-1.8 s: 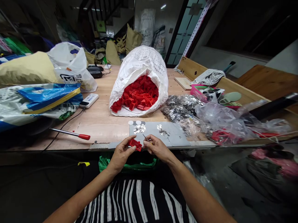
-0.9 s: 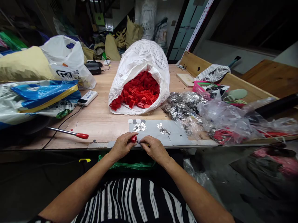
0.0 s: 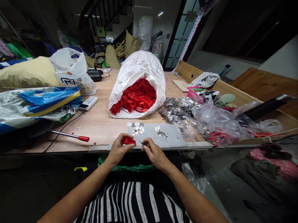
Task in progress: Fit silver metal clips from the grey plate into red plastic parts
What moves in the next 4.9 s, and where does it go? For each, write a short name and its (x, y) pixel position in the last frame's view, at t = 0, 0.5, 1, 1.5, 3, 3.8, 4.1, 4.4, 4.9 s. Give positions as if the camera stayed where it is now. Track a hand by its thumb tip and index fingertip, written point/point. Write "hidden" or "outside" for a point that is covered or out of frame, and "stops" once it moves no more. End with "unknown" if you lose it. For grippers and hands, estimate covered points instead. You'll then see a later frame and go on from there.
red plastic part: (129, 141) (132, 145) (135, 150) hidden hidden hidden hidden hidden hidden
red plastic part: hidden hidden hidden hidden (132, 157) (135, 152) (141, 148) (140, 146) (141, 145)
small yellow-handled metal tool: (144, 144) (139, 145) (140, 147) hidden (166, 138) (177, 137) (175, 140) (159, 145) (155, 146)
left hand: (134, 144)/(132, 137) (130, 140)/(131, 142) (133, 146)/(132, 149) (132, 163)/(134, 157) (133, 157)/(132, 152) (139, 155)/(134, 148) (144, 153)/(140, 143) (142, 150)/(141, 141) (144, 149)/(141, 140)
right hand: (144, 146)/(141, 143) (138, 148)/(133, 141) (140, 142)/(135, 145) (138, 122)/(137, 118) (163, 141)/(163, 139) (173, 137)/(172, 137) (169, 139)/(168, 139) (155, 146)/(153, 145) (150, 147)/(149, 148)

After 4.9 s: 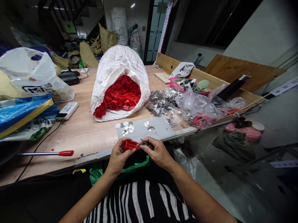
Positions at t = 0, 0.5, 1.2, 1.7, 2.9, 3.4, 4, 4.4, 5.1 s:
red plastic part: (132, 145) (133, 151) (134, 153) (134, 153) (133, 150) (134, 152) (133, 152) (132, 151) (132, 153)
left hand: (135, 148)/(132, 140) (131, 147)/(137, 145) (133, 150)/(137, 150) (132, 149)/(136, 150) (131, 148)/(136, 140) (131, 147)/(134, 140) (131, 147)/(134, 140) (131, 148)/(134, 140) (130, 149)/(135, 141)

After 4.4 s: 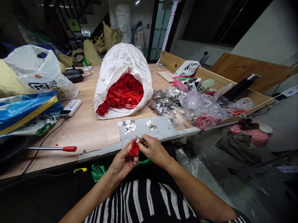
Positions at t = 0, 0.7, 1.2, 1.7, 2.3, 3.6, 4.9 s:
red plastic part: (134, 149) (134, 151) (135, 147) (134, 150) (133, 153) (123, 146) (125, 143)
small yellow-handled metal tool: (142, 141) (144, 140) (146, 139) (144, 145) (143, 146) (137, 137) (134, 138)
left hand: (132, 146)/(136, 139) (132, 147)/(137, 140) (131, 143)/(137, 139) (136, 153)/(137, 146) (133, 157)/(133, 149) (127, 148)/(123, 142) (127, 145)/(126, 138)
right hand: (140, 144)/(140, 146) (138, 145)/(141, 145) (140, 144)/(144, 143) (139, 149)/(142, 147) (139, 153)/(139, 149) (131, 138)/(132, 137) (135, 140)/(131, 139)

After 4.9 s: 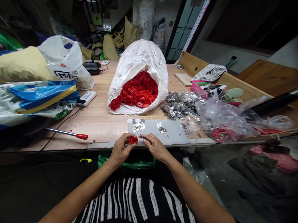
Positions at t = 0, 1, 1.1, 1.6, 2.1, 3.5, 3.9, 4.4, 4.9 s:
small yellow-handled metal tool: (143, 138) (140, 142) (140, 142) (148, 141) (142, 143) (169, 131) (171, 129) stops
left hand: (135, 144)/(135, 136) (135, 142)/(138, 134) (135, 142)/(138, 134) (135, 143)/(134, 135) (130, 138)/(132, 139) (136, 152)/(138, 151) (139, 115)/(138, 111) (141, 108)/(141, 101) (140, 108)/(139, 103)
right hand: (143, 140)/(139, 138) (141, 143)/(138, 144) (140, 143)/(138, 143) (148, 143)/(145, 141) (140, 147)/(135, 138) (168, 132)/(167, 132) (170, 129)/(169, 126) stops

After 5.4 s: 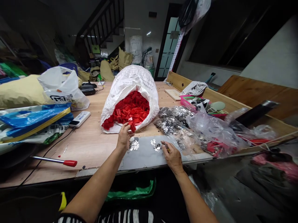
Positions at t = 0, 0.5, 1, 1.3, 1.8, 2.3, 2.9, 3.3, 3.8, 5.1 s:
red plastic part: (132, 126) (130, 165) (122, 180) (122, 180) (123, 174) (125, 166) (126, 174) (127, 178) (128, 181) (129, 183)
small yellow-handled metal tool: (165, 146) (166, 145) (169, 147) (168, 147) (168, 150) (168, 152) (136, 164) (136, 168) (137, 172) (139, 170)
left hand: (129, 125)/(130, 122) (126, 156)/(131, 155) (121, 175)/(125, 166) (120, 175)/(125, 168) (121, 174)/(124, 164) (123, 165)/(126, 157) (123, 165)/(129, 169) (125, 168)/(130, 170) (127, 169)/(130, 173) (129, 173)/(130, 170)
right hand: (164, 145)/(161, 142) (165, 145)/(162, 143) (169, 148)/(165, 146) (166, 149)/(166, 149) (166, 152)/(165, 151) (162, 151)/(164, 151) (133, 167)/(130, 167) (136, 171)/(132, 171) (135, 174)/(130, 175) (134, 176)/(135, 174)

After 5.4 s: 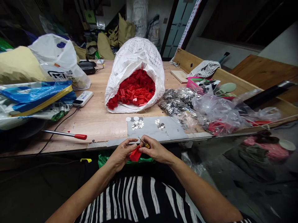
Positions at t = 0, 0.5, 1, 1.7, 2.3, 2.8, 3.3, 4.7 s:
red plastic part: (136, 154) (137, 145) (135, 147) (134, 142) (132, 140) (132, 141) (131, 141) (129, 140)
small yellow-handled metal tool: (145, 144) (147, 139) (146, 144) (168, 126) (172, 125) (156, 133) (153, 131) (147, 122)
left hand: (137, 144)/(138, 140) (139, 149)/(139, 141) (135, 152)/(134, 144) (135, 145)/(134, 138) (134, 143)/(132, 136) (134, 144)/(132, 136) (133, 143)/(132, 137) (132, 143)/(129, 137)
right hand: (140, 149)/(142, 147) (140, 143)/(143, 140) (141, 150)/(140, 146) (166, 128)/(165, 127) (169, 125)/(168, 124) (153, 134)/(152, 133) (152, 132)/(150, 131) (146, 125)/(145, 125)

